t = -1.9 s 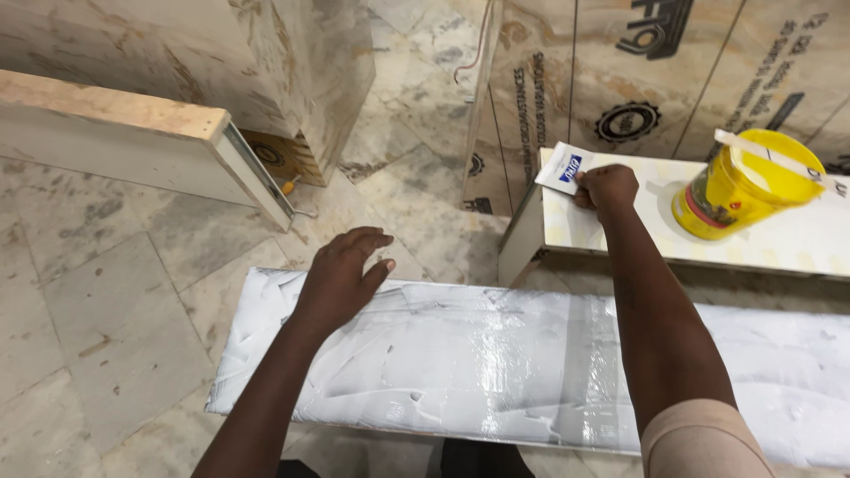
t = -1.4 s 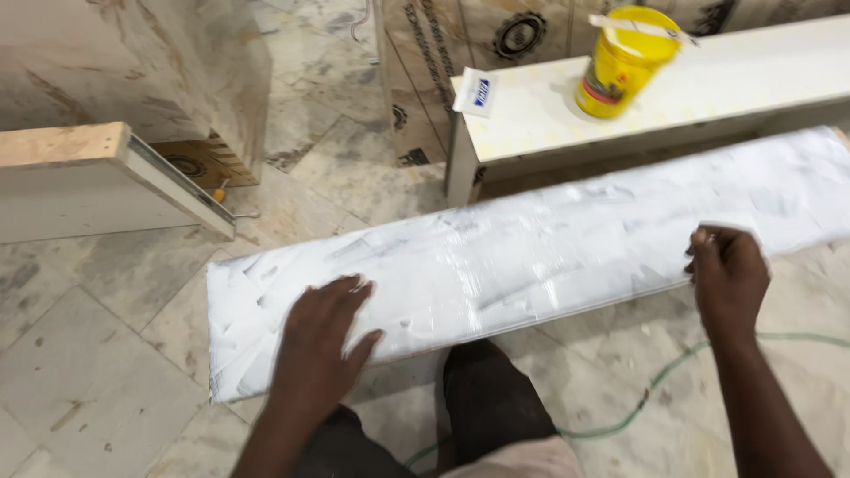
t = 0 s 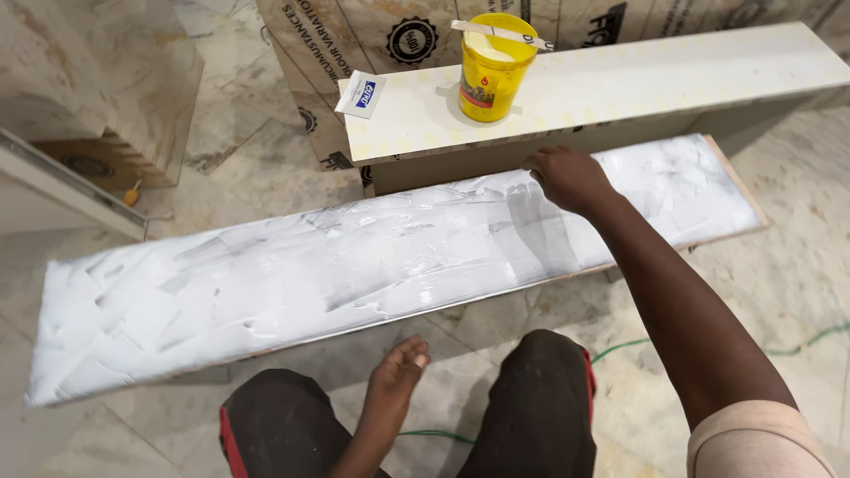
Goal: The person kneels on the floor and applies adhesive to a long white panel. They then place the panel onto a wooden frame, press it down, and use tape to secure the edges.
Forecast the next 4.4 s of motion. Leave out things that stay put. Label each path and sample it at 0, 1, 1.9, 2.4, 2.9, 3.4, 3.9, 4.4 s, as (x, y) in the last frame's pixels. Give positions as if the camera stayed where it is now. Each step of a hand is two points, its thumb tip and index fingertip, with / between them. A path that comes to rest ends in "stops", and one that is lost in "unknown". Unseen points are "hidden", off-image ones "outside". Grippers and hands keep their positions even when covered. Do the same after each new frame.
long white laminate sheet: (418, 252) (418, 252) (418, 252) (418, 252) (414, 269) (408, 267) (427, 236) (417, 185)
left hand: (422, 354)/(420, 337) (471, 353)/(434, 321) (315, 196)/(314, 199) (286, 212)/(290, 215) (277, 224)/(281, 222) (272, 220)/(278, 218) (263, 189)/(268, 188) (240, 148)/(249, 145)
right hand: (533, 175)/(530, 170) (476, 164)/(473, 164) (513, 163)/(514, 166) (577, 160)/(576, 161) (584, 167)/(583, 168) (587, 169)/(589, 172) (605, 145)/(603, 147) (677, 104)/(675, 104)

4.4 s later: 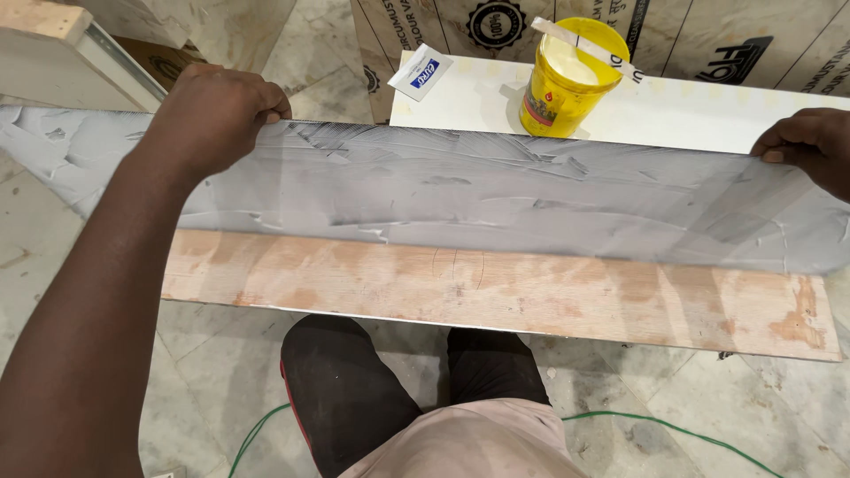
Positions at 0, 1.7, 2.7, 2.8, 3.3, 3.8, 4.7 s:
long white laminate sheet: (445, 186) (441, 199) (436, 293) (438, 290) (432, 277) (424, 271) (434, 272)
left hand: (270, 116)/(280, 114) (229, 133)/(232, 136) (262, 342)/(267, 333) (265, 338)/(270, 330) (269, 333)/(276, 324) (272, 326)/(274, 322) (343, 329)/(268, 317)
right hand: (764, 155)/(761, 154) (744, 159)/(745, 166) (702, 352)/(693, 332) (689, 354)/(684, 336) (671, 344)/(671, 337) (662, 349)/(667, 342) (477, 215)/(482, 199)

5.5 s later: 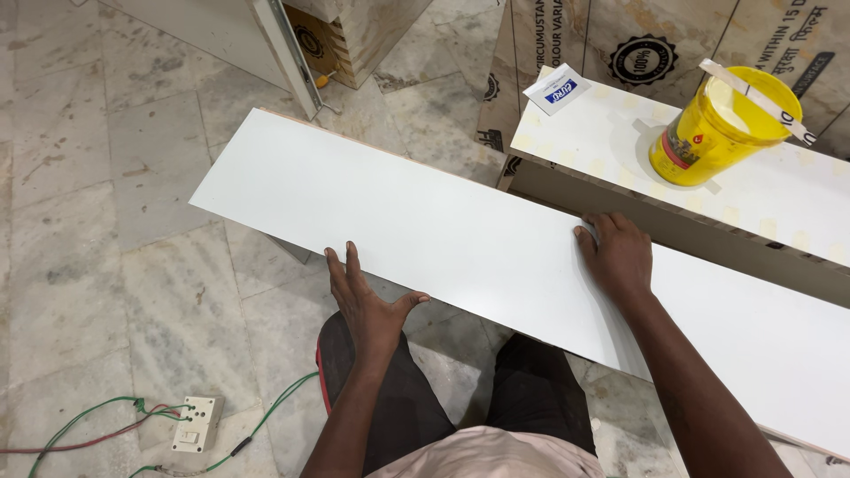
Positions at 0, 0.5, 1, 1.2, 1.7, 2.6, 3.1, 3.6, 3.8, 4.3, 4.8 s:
long white laminate sheet: (534, 268) (532, 271) (530, 268) (532, 268) (520, 261) (520, 261) (520, 261) (520, 261) (520, 261) (614, 288) (711, 318)
left hand: (432, 298)/(344, 244) (429, 298)/(339, 241) (426, 298)/(339, 242) (426, 298)/(338, 242) (450, 290)/(401, 237) (563, 289)/(557, 236) (669, 376)/(687, 316) (714, 393)/(732, 333) (704, 392)/(734, 336) outside outside
right hand: (578, 232)/(587, 222) (574, 233)/(583, 222) (571, 233)/(581, 224) (571, 234)/(580, 224) (576, 231)/(585, 219) (712, 321)/(772, 301) (718, 332)/(781, 315) outside outside outside outside

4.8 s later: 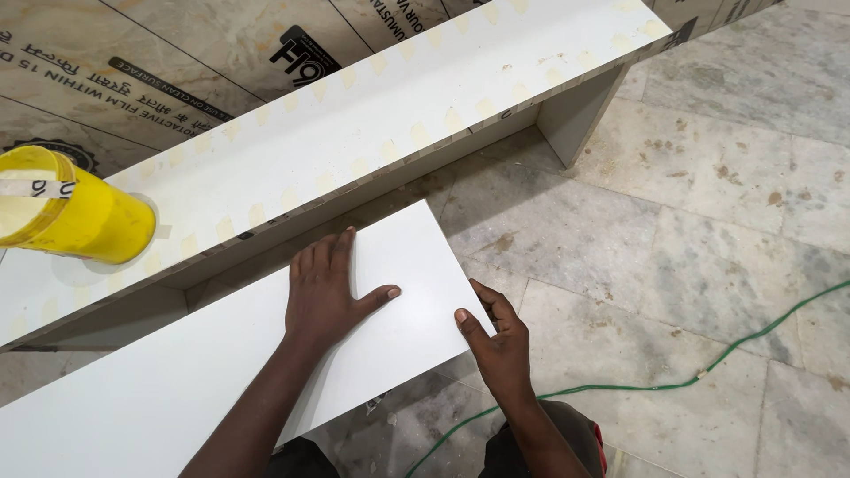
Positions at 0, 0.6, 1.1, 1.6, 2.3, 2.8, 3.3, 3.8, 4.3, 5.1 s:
left hand: (399, 294)/(347, 231) (419, 287)/(410, 234) (435, 277)/(418, 223) (456, 300)/(413, 228) (461, 318)/(427, 255) (463, 343)/(435, 269) (451, 315)/(419, 258) (430, 225)/(393, 195) stops
right hand: (458, 312)/(467, 286) (452, 318)/(461, 282) (477, 316)/(465, 289) (481, 334)/(465, 306) (479, 310)/(468, 287) (480, 312)/(476, 292) (473, 318)/(476, 286) (454, 330)/(471, 285) stops

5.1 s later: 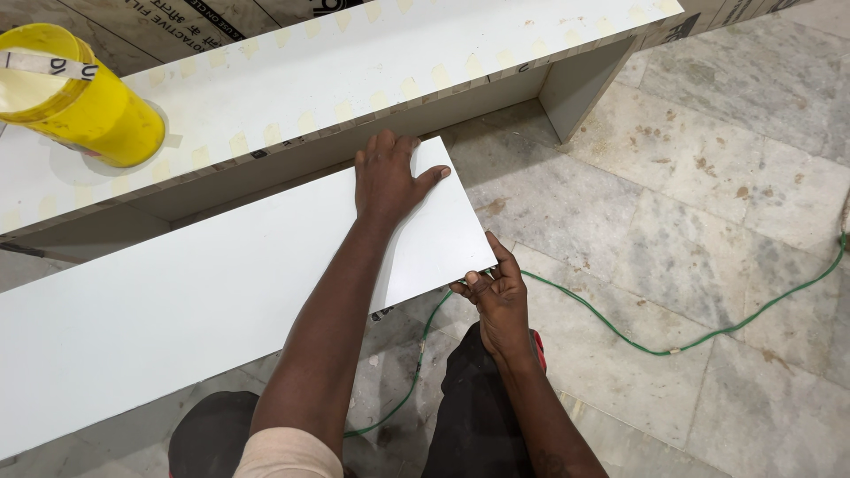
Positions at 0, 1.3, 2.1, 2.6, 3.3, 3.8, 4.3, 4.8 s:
left hand: (446, 175)/(416, 145) (270, 233)/(206, 207) outside outside outside outside outside outside
right hand: (467, 271)/(482, 236) (317, 261)/(310, 223) outside outside outside outside outside outside

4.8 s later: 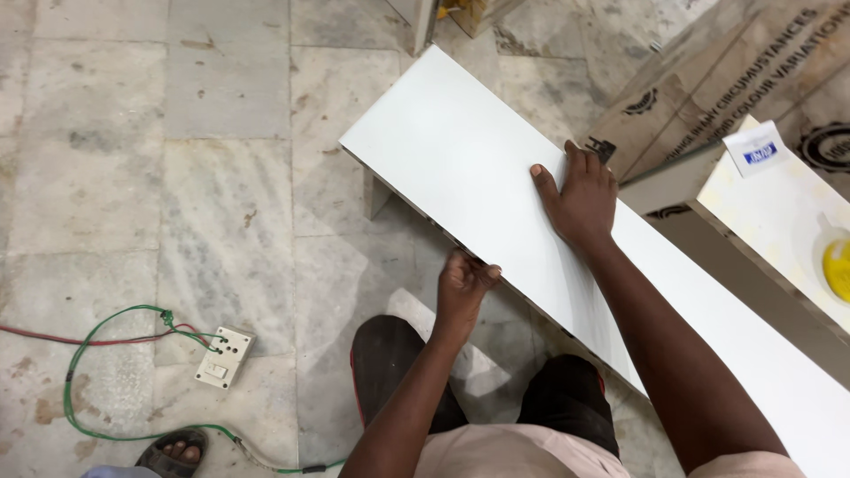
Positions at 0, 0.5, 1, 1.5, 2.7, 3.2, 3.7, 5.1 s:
left hand: (496, 261)/(484, 247) (509, 278)/(511, 273) (558, 324)/(563, 330) (604, 376)/(615, 378) (705, 446)/(708, 460) outside outside outside/(825, 420)
right hand: (533, 169)/(571, 141) (541, 182)/(581, 148) (599, 298)/(626, 252) (666, 384)/(670, 338) outside outside outside outside

